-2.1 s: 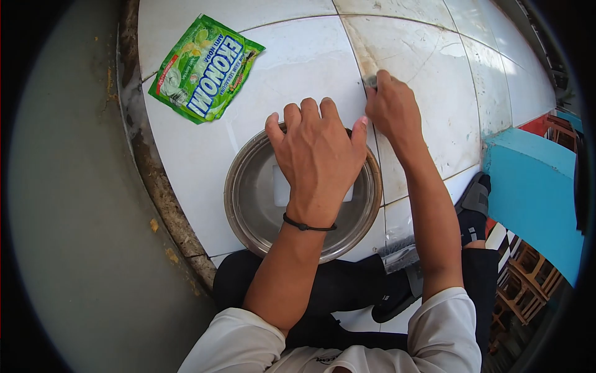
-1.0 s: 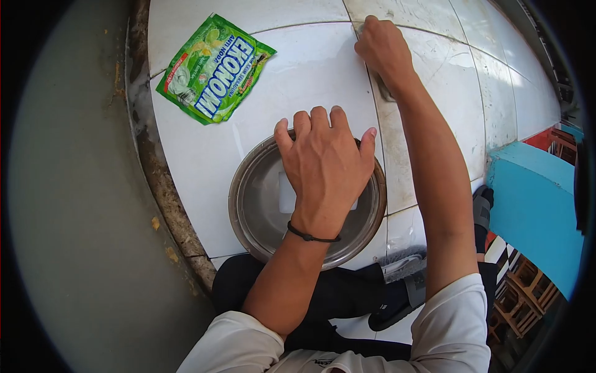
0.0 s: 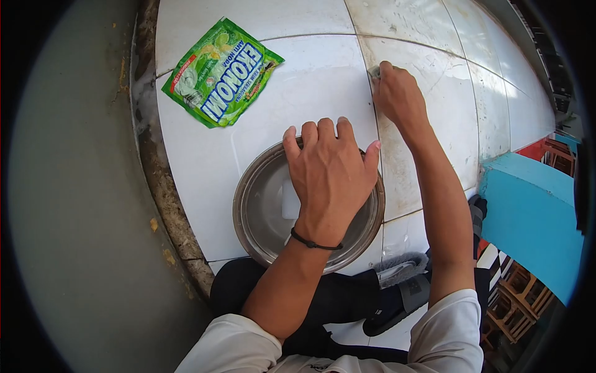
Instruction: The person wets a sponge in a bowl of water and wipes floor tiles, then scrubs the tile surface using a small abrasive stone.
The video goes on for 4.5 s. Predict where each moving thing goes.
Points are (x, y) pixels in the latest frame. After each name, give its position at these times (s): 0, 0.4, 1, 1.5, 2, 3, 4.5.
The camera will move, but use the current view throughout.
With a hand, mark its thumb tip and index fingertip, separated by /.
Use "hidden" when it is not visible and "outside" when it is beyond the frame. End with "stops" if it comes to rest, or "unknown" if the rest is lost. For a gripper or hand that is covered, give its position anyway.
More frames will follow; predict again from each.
small grey abrasive stone: (375, 75) (366, 45) (362, 35) (378, 80) (386, 99) (385, 102) (380, 92)
right hand: (382, 80)/(385, 77) (374, 54)/(376, 53) (368, 41)/(370, 39) (384, 89)/(387, 87) (390, 103)/(394, 102) (389, 105)/(392, 106) (385, 101)/(389, 101)

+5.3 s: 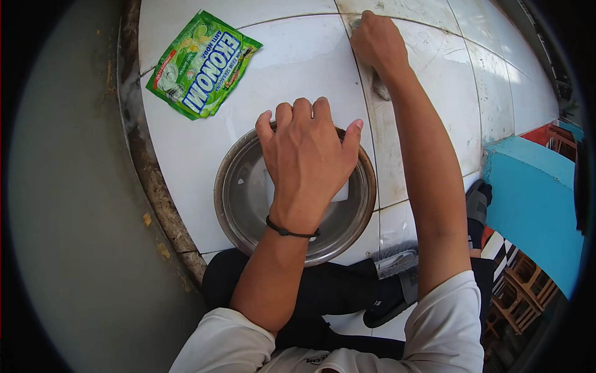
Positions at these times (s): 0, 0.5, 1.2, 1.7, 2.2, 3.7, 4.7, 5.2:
small grey abrasive stone: (357, 26) (385, 150) (391, 103) (365, 28) (391, 138) (385, 41) (378, 43) (387, 157)
right hand: (361, 35)/(367, 34) (384, 155)/(393, 152) (388, 108)/(399, 105) (369, 36)/(374, 34) (389, 138)/(400, 137) (390, 52)/(395, 47) (382, 52)/(389, 48) (385, 161)/(394, 159)

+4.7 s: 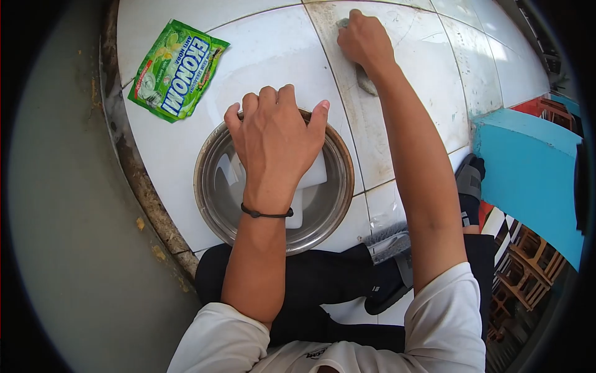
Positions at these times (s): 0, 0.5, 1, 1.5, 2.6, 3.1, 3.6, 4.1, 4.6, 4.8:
small grey abrasive stone: (344, 26) (365, 137) (339, 45) (347, 96) (347, 96) (338, 58) (309, 10) (320, 2) stops
right hand: (348, 34)/(355, 30) (363, 142)/(372, 138) (345, 54)/(350, 49) (351, 104)/(356, 103) (353, 101)/(358, 100) (345, 63)/(349, 59) (316, 20)/(321, 18) (328, 6)/(329, 4) stops

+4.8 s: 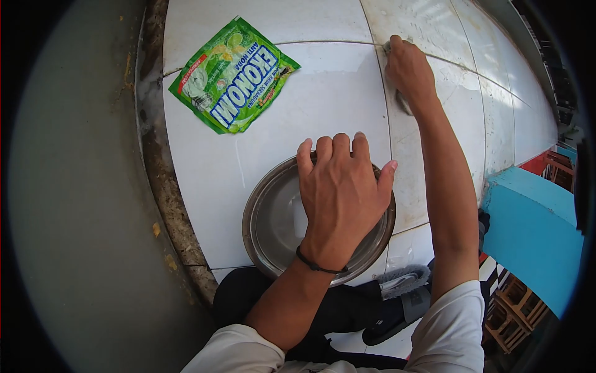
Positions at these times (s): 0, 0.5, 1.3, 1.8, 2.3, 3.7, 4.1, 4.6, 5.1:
small grey abrasive stone: (387, 49) (379, 48) (387, 51) (387, 48) (391, 50) (431, 70) (410, 61) (419, 59) (395, 56)
left hand: (387, 165)/(359, 140) (388, 165)/(360, 140) (389, 166)/(361, 141) (389, 166)/(362, 142) (387, 166)/(360, 142) (390, 168)/(366, 139) (427, 247)/(397, 243) (421, 261)/(382, 256) (420, 258)/(383, 252)
right hand: (396, 55)/(396, 53) (389, 51)/(391, 52) (396, 55)/(398, 53) (398, 54)/(398, 50) (401, 54)/(402, 50) (430, 69)/(433, 65) (416, 68)/(419, 64) (421, 64)/(422, 61) (408, 63)/(410, 59)

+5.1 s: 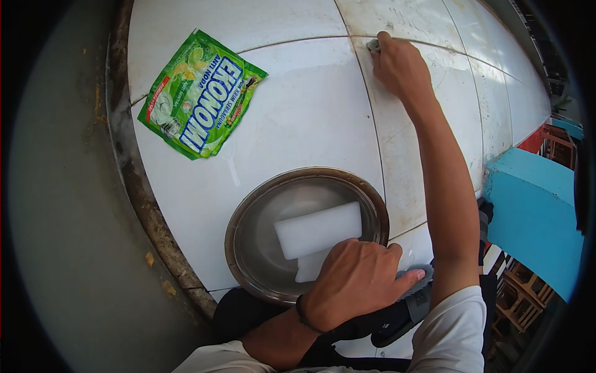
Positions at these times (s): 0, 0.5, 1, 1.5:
small grey abrasive stone: (374, 47) (406, 49) (431, 74) (400, 46)
left hand: (416, 273)/(376, 268) (407, 269)/(369, 265) (412, 329)/(391, 314) (397, 324)/(403, 305)
right hand: (390, 53)/(392, 48) (404, 52)/(408, 50) (432, 73)/(433, 74) (397, 52)/(400, 50)

